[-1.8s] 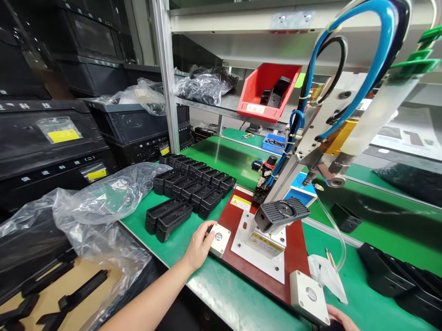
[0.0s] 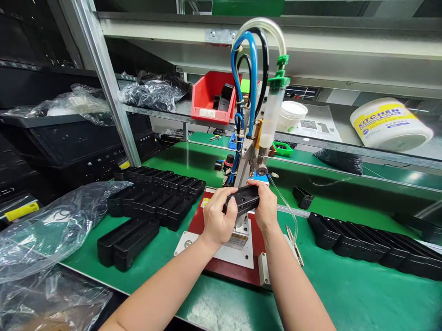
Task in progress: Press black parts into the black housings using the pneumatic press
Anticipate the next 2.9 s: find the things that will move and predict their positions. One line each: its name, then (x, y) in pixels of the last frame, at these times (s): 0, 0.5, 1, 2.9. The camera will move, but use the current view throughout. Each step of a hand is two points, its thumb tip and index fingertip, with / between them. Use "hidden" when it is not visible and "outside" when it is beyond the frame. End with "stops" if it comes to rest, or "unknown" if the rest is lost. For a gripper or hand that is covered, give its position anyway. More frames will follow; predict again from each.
black plastic housing: (242, 200) (243, 199) (241, 199) outside
left hand: (233, 197)/(239, 191) (233, 200)/(238, 198) (232, 199)/(229, 185) outside
right hand: (260, 184)/(249, 183) (257, 186)/(248, 185) (257, 187)/(246, 181) outside

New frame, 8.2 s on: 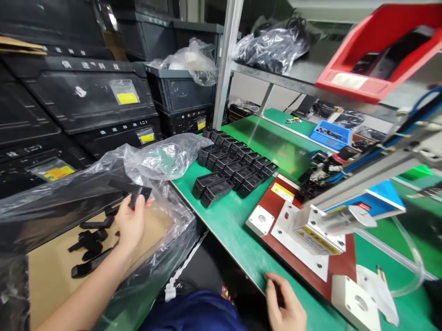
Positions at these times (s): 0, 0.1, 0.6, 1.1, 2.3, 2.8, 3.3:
black ribbed grille panel: (161, 198) (163, 190) (342, 293) (392, 227) (368, 219) (380, 224) (373, 227)
right hand: (269, 282)/(268, 276) (259, 280)/(257, 268) (334, 316)/(353, 288) (393, 242)/(409, 227) (370, 234)/(387, 223) (384, 238)/(387, 225) (380, 244)/(386, 231)

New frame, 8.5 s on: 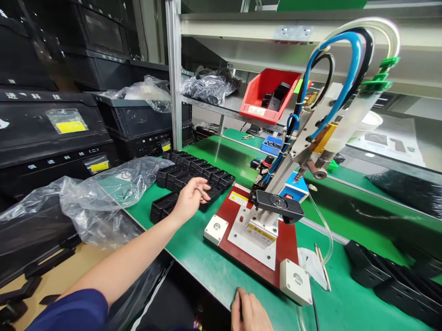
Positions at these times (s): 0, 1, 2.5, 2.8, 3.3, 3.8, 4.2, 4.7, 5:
left hand: (201, 190)/(205, 183) (277, 194)/(283, 188) (283, 220)/(285, 207) (281, 224)/(291, 207) (260, 228)/(272, 215) (221, 240)/(228, 231) (220, 239)/(221, 228) stops

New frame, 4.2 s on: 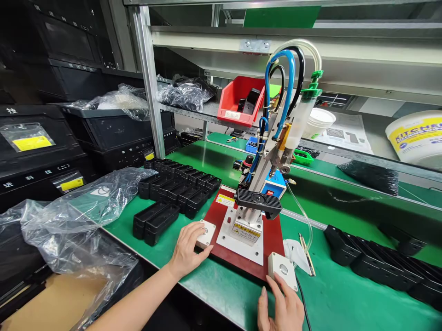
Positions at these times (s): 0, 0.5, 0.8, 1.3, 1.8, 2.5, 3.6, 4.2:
right hand: (266, 288)/(269, 276) (271, 281)/(278, 272) (272, 271)/(280, 271) (271, 273)/(278, 268) (262, 294)/(261, 288) (260, 285)/(259, 279) stops

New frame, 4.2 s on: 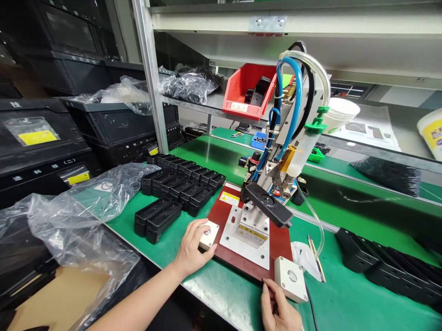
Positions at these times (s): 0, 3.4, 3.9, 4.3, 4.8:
black plastic housing: hidden outside hidden outside (273, 329)
right hand: (264, 291)/(263, 282) outside unknown

